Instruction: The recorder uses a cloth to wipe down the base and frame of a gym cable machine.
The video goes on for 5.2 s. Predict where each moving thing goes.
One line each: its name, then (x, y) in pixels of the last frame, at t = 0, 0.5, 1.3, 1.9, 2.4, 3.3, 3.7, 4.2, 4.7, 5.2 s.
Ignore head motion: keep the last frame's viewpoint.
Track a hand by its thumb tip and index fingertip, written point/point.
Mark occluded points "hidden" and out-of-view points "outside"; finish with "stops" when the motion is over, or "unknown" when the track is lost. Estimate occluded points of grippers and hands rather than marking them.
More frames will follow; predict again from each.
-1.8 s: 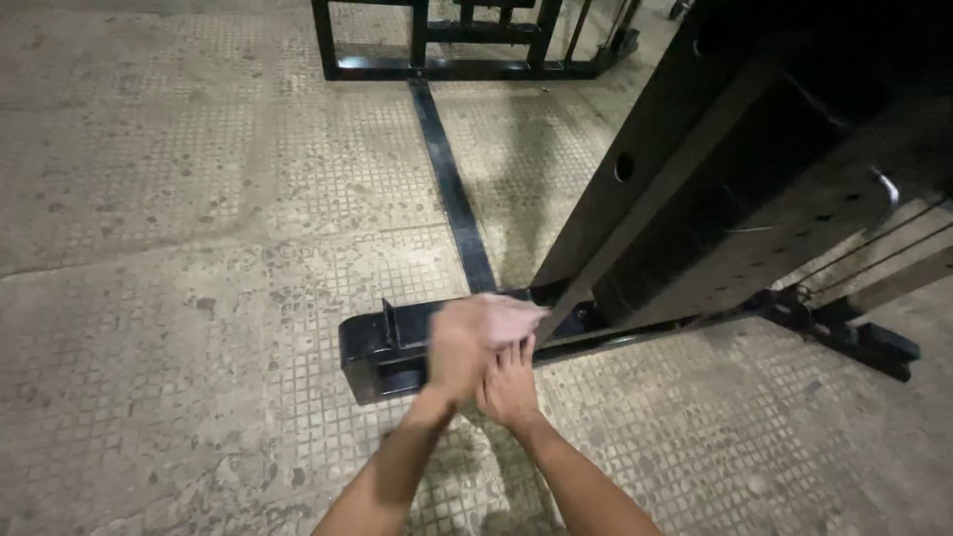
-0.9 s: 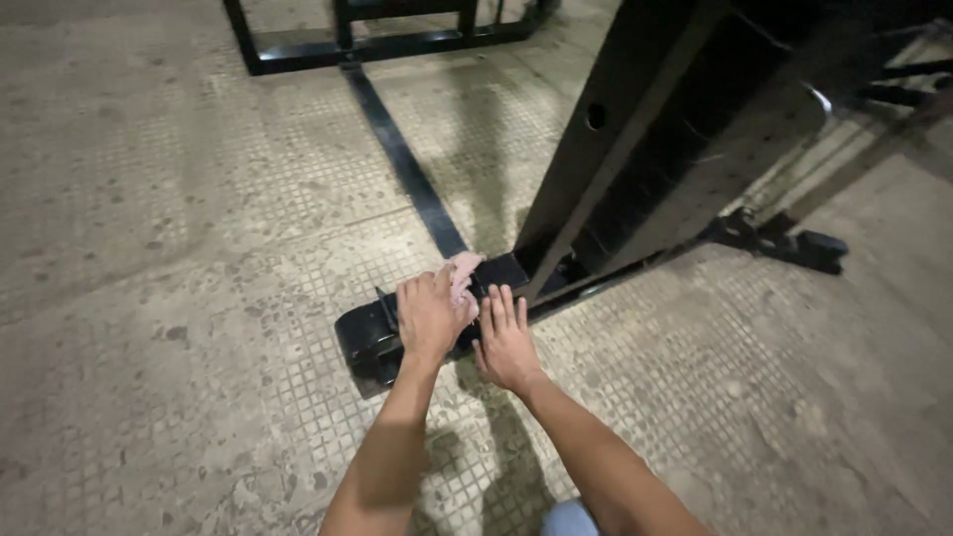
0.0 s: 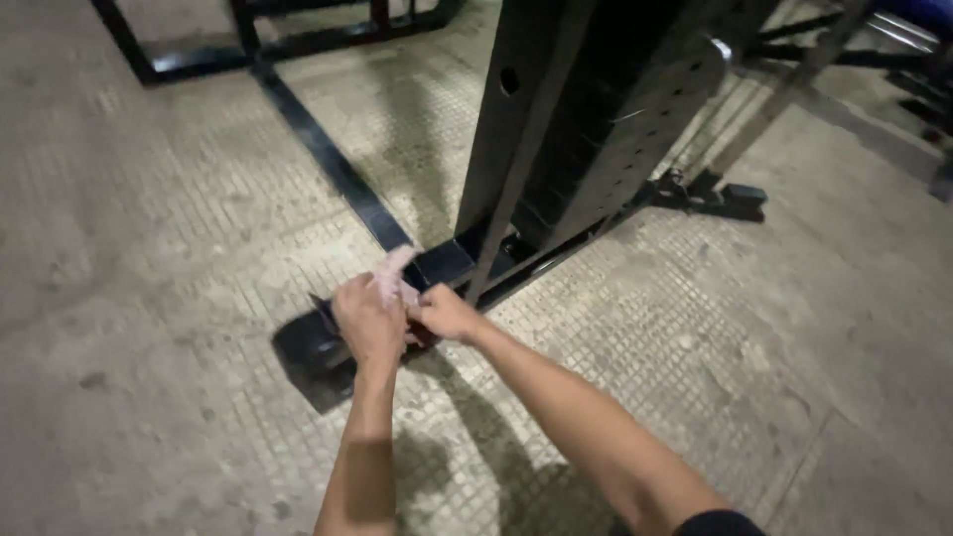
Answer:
pink cloth: (395, 280) (480, 290) (506, 252) (484, 240) (486, 262) (502, 265) (458, 295) (425, 311) (403, 315) (430, 304)
left hand: (399, 292)/(383, 280) (459, 284)/(460, 280) (533, 272)/(525, 265) (520, 253)/(518, 254) (506, 272)/(506, 271) (515, 259)/(505, 242) (451, 316)/(424, 296) (406, 310)/(395, 302) (420, 320)/(405, 299) (442, 314)/(434, 298)
right hand: (408, 309)/(414, 321) (513, 282)/(504, 284) (549, 266)/(549, 279) (547, 267)/(532, 277) (550, 296)/(528, 313) (530, 276)/(509, 287) (486, 280)/(467, 295) (481, 290)/(460, 305) (458, 303)/(437, 322) (472, 304)/(461, 315)

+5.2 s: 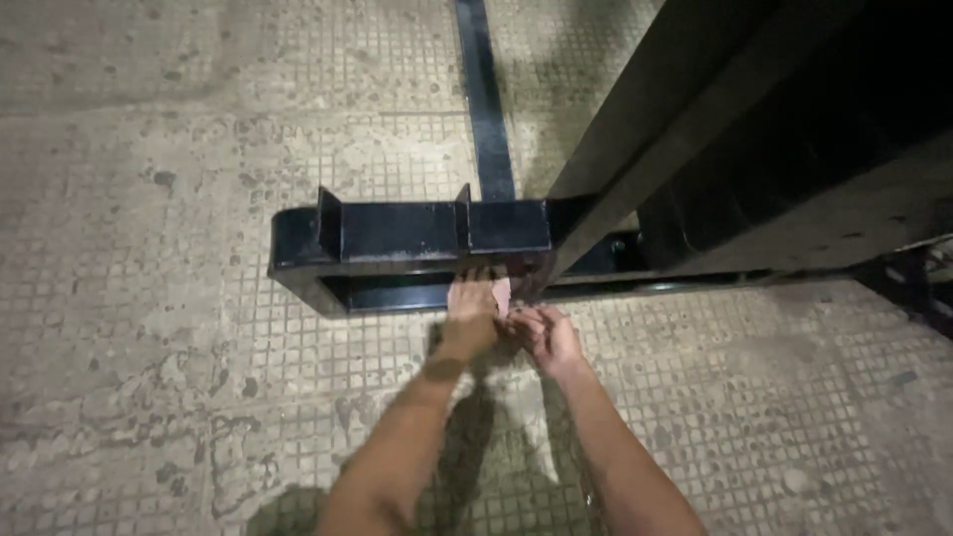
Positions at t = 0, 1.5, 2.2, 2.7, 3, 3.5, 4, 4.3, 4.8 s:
pink cloth: (488, 292) (513, 289) (615, 296) (653, 292) (653, 290) (728, 291) (782, 285) (751, 290) (629, 314)
left hand: (496, 307)/(495, 286) (519, 304)/(511, 278) (619, 310)/(604, 277) (621, 299)/(612, 299) (636, 307)/(628, 276) (700, 310)/(700, 283) (757, 302)/(752, 280) (726, 307)/(719, 279) (588, 328)/(593, 301)
right hand: (543, 304)/(525, 309) (557, 314)/(531, 317) (614, 320)/(603, 319) (656, 300)/(667, 280) (635, 309)/(673, 276) (716, 306)/(724, 287) (738, 297)/(739, 286) (738, 293)/(740, 299) (621, 343)/(628, 305)

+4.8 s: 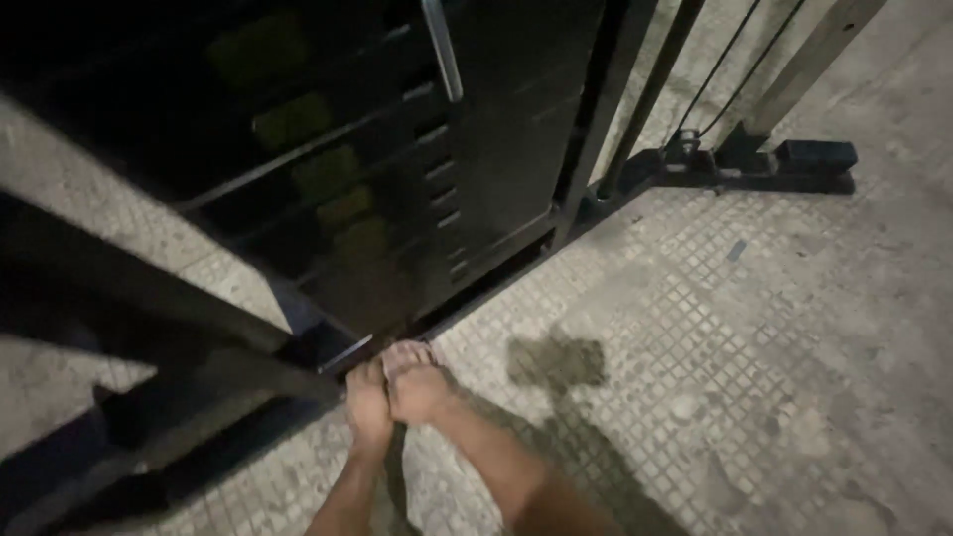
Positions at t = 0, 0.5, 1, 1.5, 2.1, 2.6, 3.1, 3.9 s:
pink cloth: (407, 353) (423, 320) hidden hidden (493, 304) (569, 221) (558, 250) (519, 195)
left hand: (387, 380)/(378, 353) (415, 354)/(407, 337) (448, 288)/(444, 268) (446, 307)/(441, 291) (477, 307)/(479, 294) (567, 228)/(567, 210) (526, 234)/(536, 234) (550, 217)/(530, 173)
right hand: (389, 392)/(387, 350) (423, 359)/(447, 304) (465, 315)/(454, 293) (459, 311)/(451, 289) (553, 327)/(532, 293) (577, 244)/(569, 186) (604, 226)/(586, 173) (618, 229)/(630, 170)

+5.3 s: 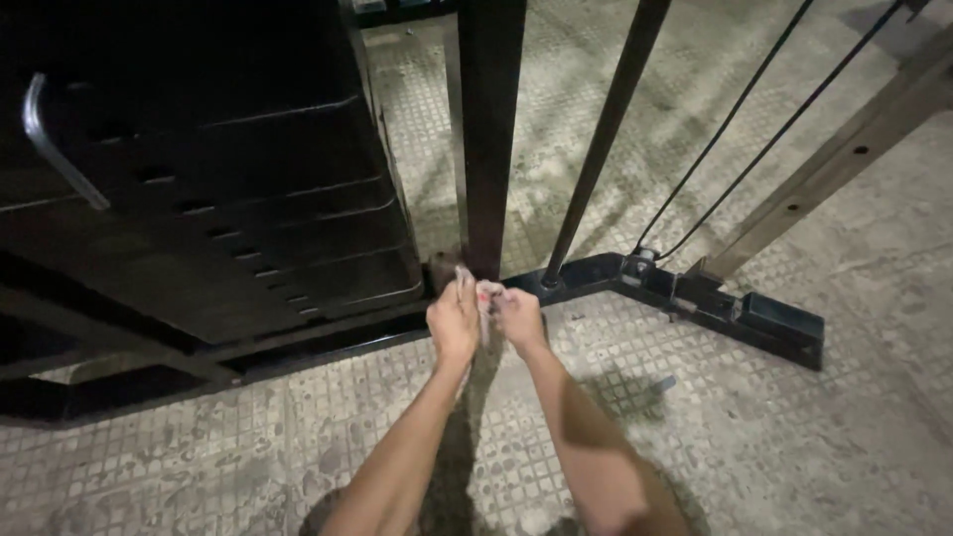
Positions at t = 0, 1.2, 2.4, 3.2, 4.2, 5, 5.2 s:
pink cloth: (479, 298) (499, 236) (545, 76) (520, 330) (518, 280) (615, 281) (615, 257)
left hand: (472, 282)/(470, 283) (483, 252)/(486, 251) (517, 82)/(508, 77) (495, 315)/(497, 310) (546, 319)/(529, 273) (612, 303)/(613, 257) (627, 299)/(624, 254)
right hand: (494, 297)/(492, 304) (512, 235)/(508, 225) (555, 106)/(561, 127) (542, 340)/(538, 345) (629, 347)/(612, 359) (698, 320)/(690, 330) (624, 301)/(626, 307)

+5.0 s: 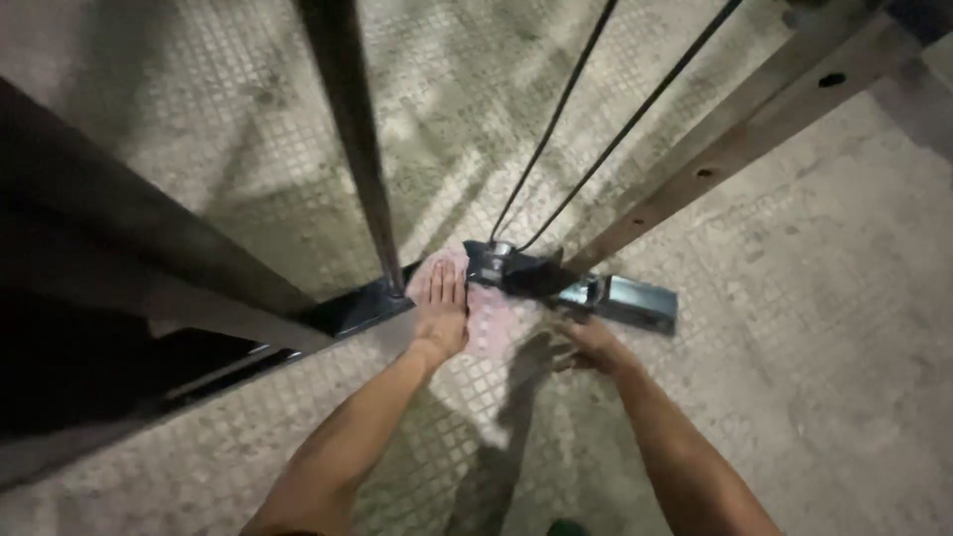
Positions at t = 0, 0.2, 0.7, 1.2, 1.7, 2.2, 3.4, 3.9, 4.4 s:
pink cloth: (468, 302) (468, 267) (475, 290) (476, 308) (477, 316) (445, 330) (447, 297) (441, 333) (439, 328)
left hand: (466, 328)/(463, 273) (487, 314)/(479, 261) (487, 320)/(486, 281) (467, 312)/(455, 290) (458, 304)/(443, 295) (430, 362)/(436, 331) (428, 313)/(417, 284) (440, 316)/(426, 308) (436, 302)/(415, 300)
right hand: (562, 331)/(556, 339) (480, 324)/(485, 326) (503, 286)/(508, 272) (502, 292)/(506, 276) (504, 298)/(505, 281) (454, 321)/(454, 294) (447, 329)/(452, 295) (447, 312)/(454, 294) (445, 315)/(456, 294)

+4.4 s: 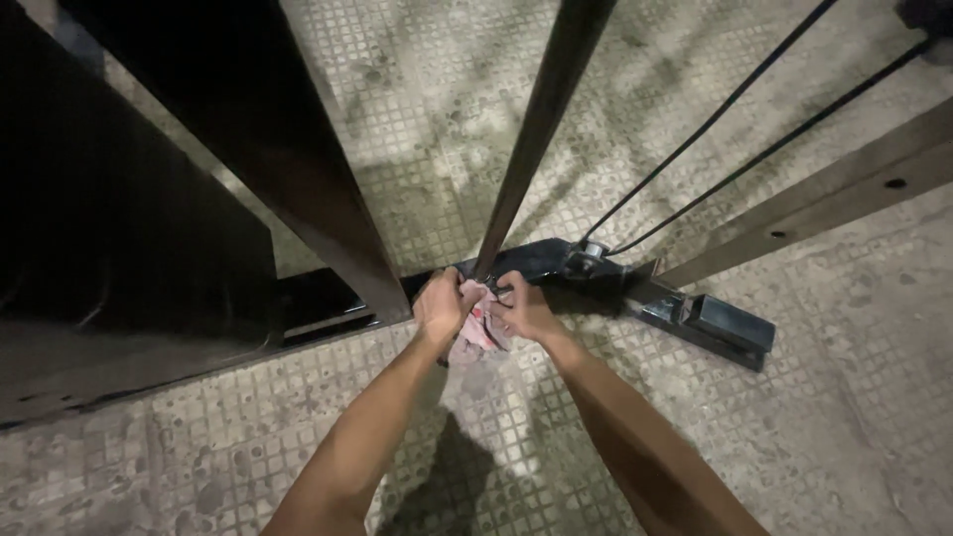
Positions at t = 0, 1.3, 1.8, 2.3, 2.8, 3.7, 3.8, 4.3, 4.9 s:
pink cloth: (478, 317) (477, 315) (483, 310) (471, 325) (479, 318) (478, 320) (495, 319) (497, 319) (503, 325)
left hand: (480, 291)/(459, 285) (468, 269)/(458, 271) (466, 273)/(466, 276) (449, 288)/(445, 303) (475, 296)/(465, 294) (469, 322)/(471, 295) (486, 317)/(489, 280) (492, 314)/(490, 281) (493, 312)/(492, 303)
right hand: (486, 306)/(500, 285) (492, 309)/(505, 285) (493, 310)/(505, 287) (502, 334)/(505, 324) (491, 332)/(488, 322) (518, 326)/(503, 274) (517, 315)/(501, 275) (518, 305)/(505, 264) (511, 305)/(509, 260)

